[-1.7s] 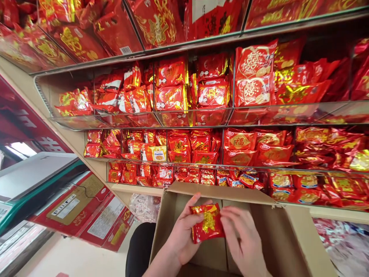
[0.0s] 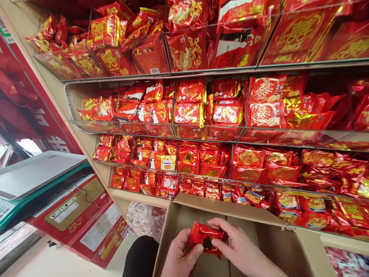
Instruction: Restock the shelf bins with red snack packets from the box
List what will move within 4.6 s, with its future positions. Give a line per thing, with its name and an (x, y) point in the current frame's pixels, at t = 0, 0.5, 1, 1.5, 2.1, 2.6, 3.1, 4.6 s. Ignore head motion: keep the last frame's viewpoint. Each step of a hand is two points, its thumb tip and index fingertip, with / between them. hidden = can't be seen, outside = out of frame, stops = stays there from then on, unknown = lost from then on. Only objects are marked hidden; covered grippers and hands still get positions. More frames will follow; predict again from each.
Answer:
red and gold snack packet: (208, 238) (219, 167) (210, 168) (207, 164) (209, 168) stops
red and gold snack packet: hidden (184, 260) (184, 260) (184, 260) (184, 260) (187, 256) (190, 252) (213, 154)
left hand: (202, 245)/(201, 231) (199, 175)/(200, 164) (204, 165)/(208, 162) (204, 168)/(204, 162) (203, 169)/(204, 160) (193, 250)/(203, 248) (183, 243)/(180, 224) (200, 170)/(196, 153)
right hand: (217, 239)/(208, 225) (226, 167)/(223, 161) (223, 168)/(217, 168) (220, 170)/(215, 163) (222, 183)/(218, 171) unknown

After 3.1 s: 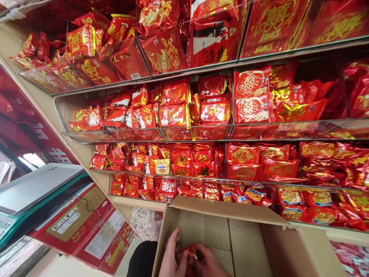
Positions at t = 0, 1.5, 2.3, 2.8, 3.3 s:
red and gold snack packet: (190, 259) (207, 155) (202, 154) (204, 153) (203, 150)
open cardboard box: (228, 242) (228, 242) (228, 242) (228, 242) (229, 254)
left hand: (183, 250)/(179, 230) (192, 173)/(187, 156) (199, 165)/(197, 150) (203, 164)/(202, 150) (170, 237)/(160, 217)
right hand: (189, 258)/(189, 258) (216, 159)/(219, 157) (216, 154)/(211, 154) (210, 170)/(207, 169) outside/(332, 270)

